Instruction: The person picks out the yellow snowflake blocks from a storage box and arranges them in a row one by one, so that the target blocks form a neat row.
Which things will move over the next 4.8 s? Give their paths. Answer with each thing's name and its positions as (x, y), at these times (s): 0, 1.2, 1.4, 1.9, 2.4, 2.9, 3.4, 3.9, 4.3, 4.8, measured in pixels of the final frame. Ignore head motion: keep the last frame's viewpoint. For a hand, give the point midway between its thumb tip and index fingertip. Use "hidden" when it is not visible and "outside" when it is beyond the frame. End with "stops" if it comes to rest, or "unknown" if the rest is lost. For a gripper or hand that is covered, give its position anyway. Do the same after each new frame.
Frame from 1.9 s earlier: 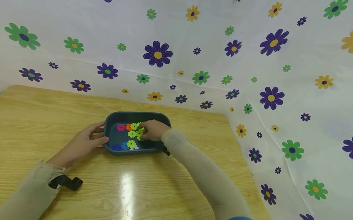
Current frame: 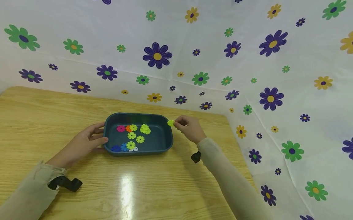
yellow snowflake block: (171, 123) (181, 136) stops
right hand: (175, 124) (185, 135) (187, 132) (172, 120) (148, 123) (144, 133) (141, 137) (142, 141) (141, 142) (143, 137)

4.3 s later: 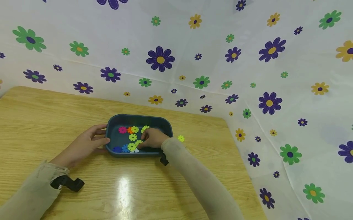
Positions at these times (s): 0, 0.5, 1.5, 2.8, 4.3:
yellow snowflake block: (138, 144) (142, 138) (180, 129) (188, 139) (187, 139)
right hand: (142, 143) (145, 139) (181, 129) (191, 138) (138, 144)

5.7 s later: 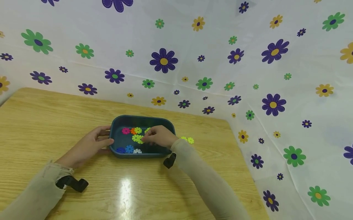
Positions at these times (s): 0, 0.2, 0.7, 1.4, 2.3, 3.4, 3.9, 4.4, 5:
yellow snowflake block: (140, 140) (149, 136) (174, 131) (198, 139) stops
right hand: (146, 140) (154, 136) (177, 132) (200, 137) (198, 140) (200, 133) (168, 123) (153, 132) (152, 133)

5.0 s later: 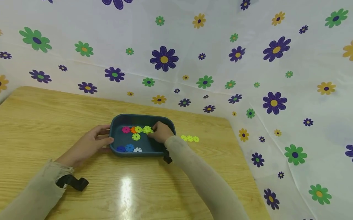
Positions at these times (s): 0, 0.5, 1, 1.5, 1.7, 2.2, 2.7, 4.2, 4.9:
yellow snowflake block: (150, 131) (149, 134) (154, 127) (191, 127) (200, 133) (202, 139) stops
right hand: (152, 132) (153, 133) (158, 126) (193, 126) (202, 131) (205, 138) (204, 139) (145, 133) (140, 139)

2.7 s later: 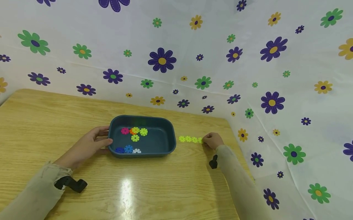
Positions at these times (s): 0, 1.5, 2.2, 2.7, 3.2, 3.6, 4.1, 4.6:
yellow snowflake block: (135, 138) (135, 138) (135, 141) (134, 140) (133, 140) (134, 136) (139, 135) (162, 128)
right hand: (204, 139) (144, 134) (139, 140) (139, 141) (139, 141) (139, 137) (144, 134) (166, 127)

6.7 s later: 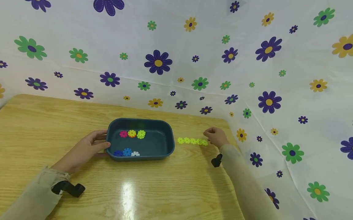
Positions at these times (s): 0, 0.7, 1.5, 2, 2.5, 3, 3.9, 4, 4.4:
right hand: (204, 132) (164, 127) (144, 133) (143, 138) (140, 139) (141, 139) (141, 137) stops

